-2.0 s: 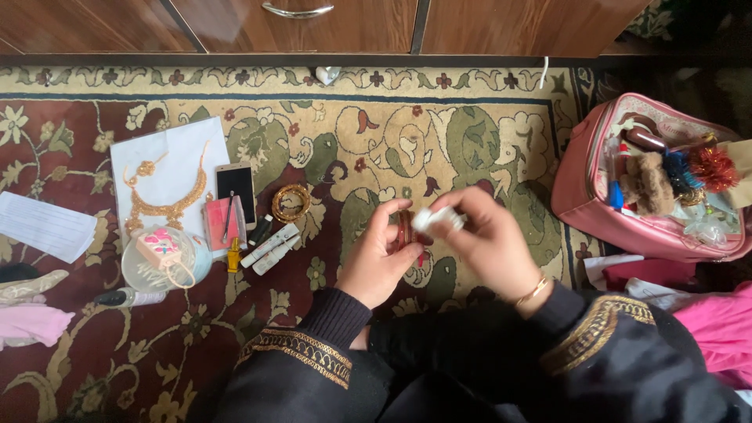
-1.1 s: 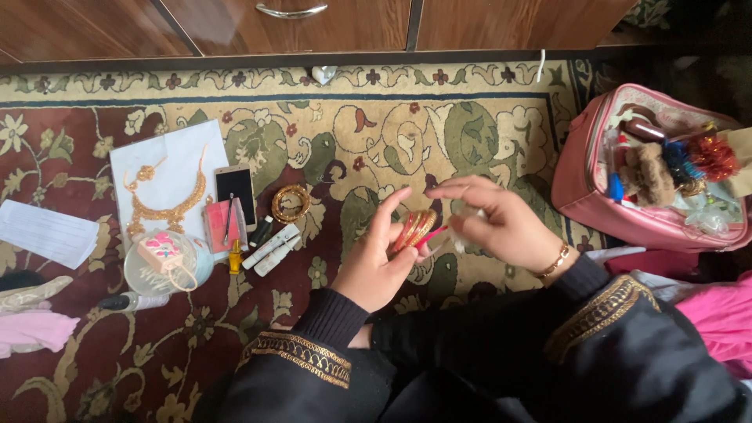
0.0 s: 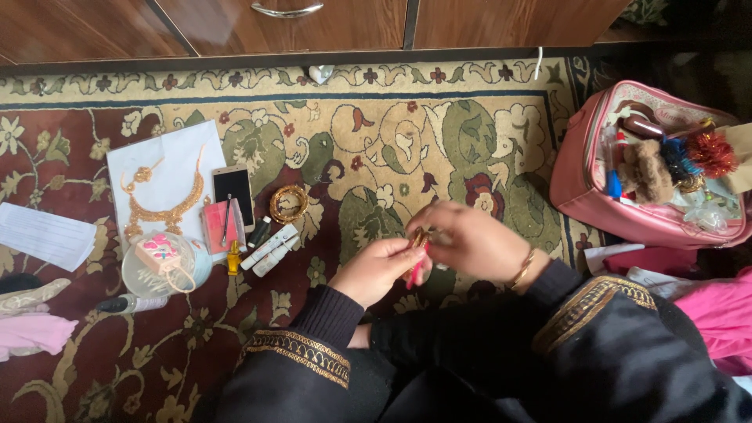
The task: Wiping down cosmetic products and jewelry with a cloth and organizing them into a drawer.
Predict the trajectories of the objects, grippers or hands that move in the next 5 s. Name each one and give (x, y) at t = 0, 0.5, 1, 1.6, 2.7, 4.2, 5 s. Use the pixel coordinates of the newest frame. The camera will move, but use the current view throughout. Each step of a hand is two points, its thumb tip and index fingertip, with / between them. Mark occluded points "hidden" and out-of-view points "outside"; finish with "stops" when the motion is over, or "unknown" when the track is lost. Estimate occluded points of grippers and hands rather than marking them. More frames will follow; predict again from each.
red and gold bangle set: (417, 253) (419, 265) (426, 228) (420, 219) (422, 231) (283, 187) (289, 192)
small white cloth: hidden (430, 233) (468, 183) (446, 194) (427, 212) (423, 252) (424, 253)
left hand: (422, 248)/(426, 270) (422, 252)/(430, 259) (425, 254)/(429, 270) (418, 242)/(427, 256) (424, 250)/(432, 266) (308, 201)/(300, 204) (302, 211)/(300, 209)
right hand: (425, 241)/(406, 228) (420, 235)/(408, 231) (462, 188)/(455, 176) (457, 195)/(461, 208) (445, 215)/(432, 224) (416, 226)/(419, 254) (416, 231)/(425, 257)

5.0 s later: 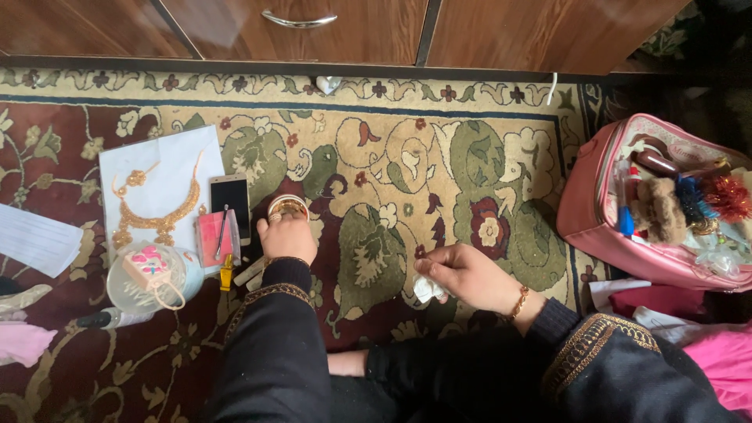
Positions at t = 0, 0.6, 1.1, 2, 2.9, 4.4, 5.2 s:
red and gold bangle set: (288, 206) (290, 208) (376, 226) (395, 289) (330, 314) outside outside
gold bangle set: (287, 213) (286, 214) (430, 255) (473, 351) outside hidden hidden
small white cloth: (428, 288) (425, 287) (476, 290) hidden hidden hidden hidden
wooden drawer with black bottom: (303, 29) (303, 29) (303, 29) (303, 29) (303, 29) outside outside
left hand: (300, 227)/(298, 223) (304, 229)/(304, 229) (420, 233)/(411, 221) (447, 312)/(436, 305) (400, 314)/(378, 304) outside outside
right hand: (420, 264)/(429, 293) (417, 265)/(419, 287) (428, 270)/(434, 197) (421, 335)/(409, 254) (420, 343)/(406, 252) outside outside

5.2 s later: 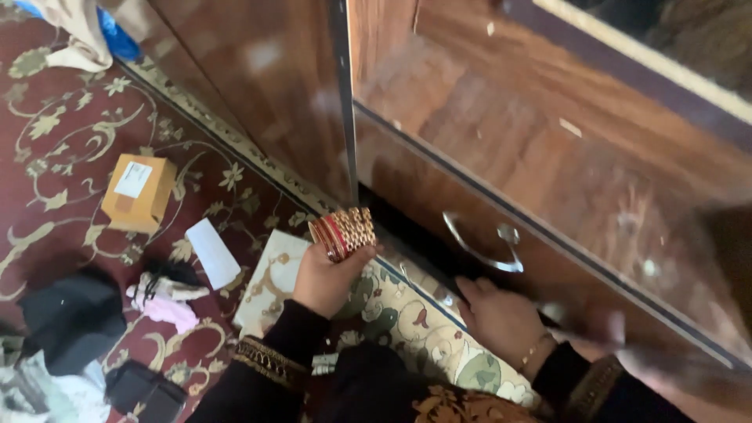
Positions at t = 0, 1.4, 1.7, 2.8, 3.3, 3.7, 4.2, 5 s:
red and gold bangle set: (328, 236) (392, 416) (466, 323) (488, 270) (475, 264) (482, 279) (475, 275) (456, 265)
gold bangle set: (355, 228) outside (475, 352) (491, 279) (490, 287) (494, 292) (494, 289) (486, 288)
wooden drawer with black bottom: (429, 264) (393, 338) (394, 316) stops
left hand: (371, 249)/(367, 264) (419, 418)/(395, 384) (458, 342)/(450, 320) (480, 281)/(474, 276) (475, 278)/(463, 269) (477, 279)/(473, 269) (465, 283)/(462, 279) (455, 256)/(453, 248)
right hand: (458, 304)/(459, 281) outside outside (503, 417)/(494, 402) (503, 416)/(493, 400) (499, 413)/(488, 398) stops

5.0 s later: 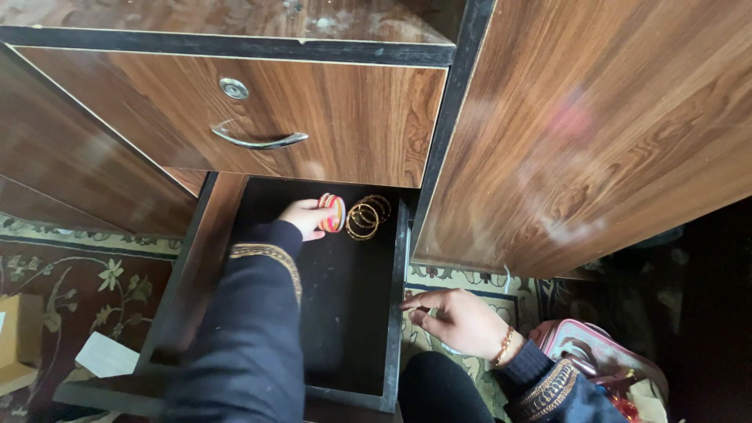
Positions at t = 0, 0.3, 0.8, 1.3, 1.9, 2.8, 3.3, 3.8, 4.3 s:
red and gold bangle set: (331, 213) (286, 202) (263, 193) (254, 190) stops
gold bangle set: (367, 217) (367, 217) (367, 217) (367, 217) (365, 212) (370, 243) (356, 263) (358, 267) (438, 374)
small white cloth: hidden hidden hidden hidden hidden (450, 353) (475, 384) (487, 390) (479, 410)
left hand: (335, 209)/(333, 207) (299, 216)/(292, 212) (265, 203)/(265, 194) (276, 224)/(274, 212) (351, 205)/(347, 209) (358, 233)/(350, 229) (355, 248)/(344, 242) (344, 260)/(346, 251) (399, 311)/(435, 298)
right hand: (412, 317)/(399, 308) (399, 309)/(388, 304) (385, 310)/(376, 307) (384, 310)/(373, 307) (391, 311)/(379, 310) (408, 320)/(397, 318) (433, 347)/(417, 341) (445, 352)/(427, 345) (437, 364)/(428, 323)

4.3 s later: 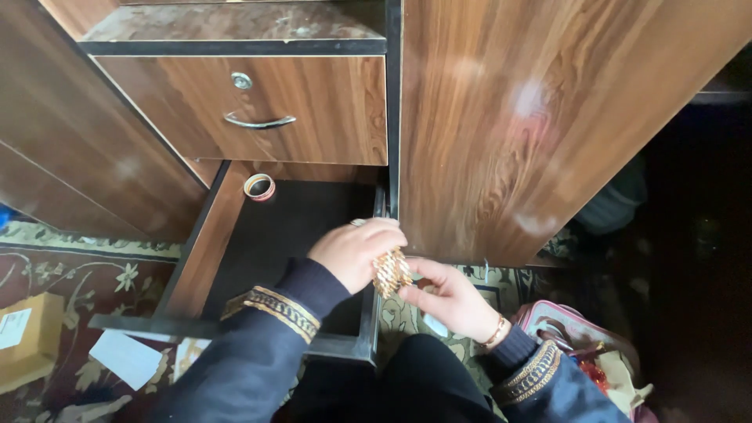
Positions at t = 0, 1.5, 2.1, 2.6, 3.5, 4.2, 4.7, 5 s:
gold bangle set: (391, 271) (343, 231) (353, 199) (357, 195) (361, 192) (358, 197) stops
small white cloth: (436, 324) (418, 282) (427, 272) (436, 275) (444, 275) stops
left hand: (372, 254)/(400, 239) (335, 221)/(336, 223) (352, 209)/(350, 211) (354, 204)/(353, 207) (357, 206)/(346, 182) (348, 204)/(345, 193) (347, 198)/(343, 203) (345, 201)/(348, 200)
right hand: (401, 290)/(393, 258) (396, 241)/(383, 233) (408, 238)/(395, 239) (417, 238)/(404, 241) (424, 240)/(412, 242) stops

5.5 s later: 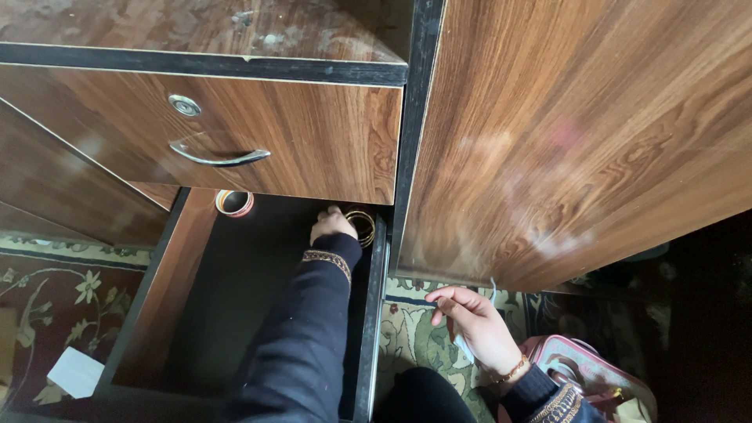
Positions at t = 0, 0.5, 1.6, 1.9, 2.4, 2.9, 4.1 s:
small white cloth: (464, 348) (464, 348) (462, 346) (463, 345) (469, 355) outside hidden
left hand: (345, 225)/(334, 217) (348, 216)/(339, 215) (349, 219)/(345, 217) (346, 218)/(341, 215) (341, 221)/(331, 205) (250, 411)/(240, 364) outside
right hand: (441, 299)/(425, 300) (441, 299)/(425, 300) (441, 299)/(425, 301) (441, 296)/(425, 299) (444, 302)/(427, 303) outside outside

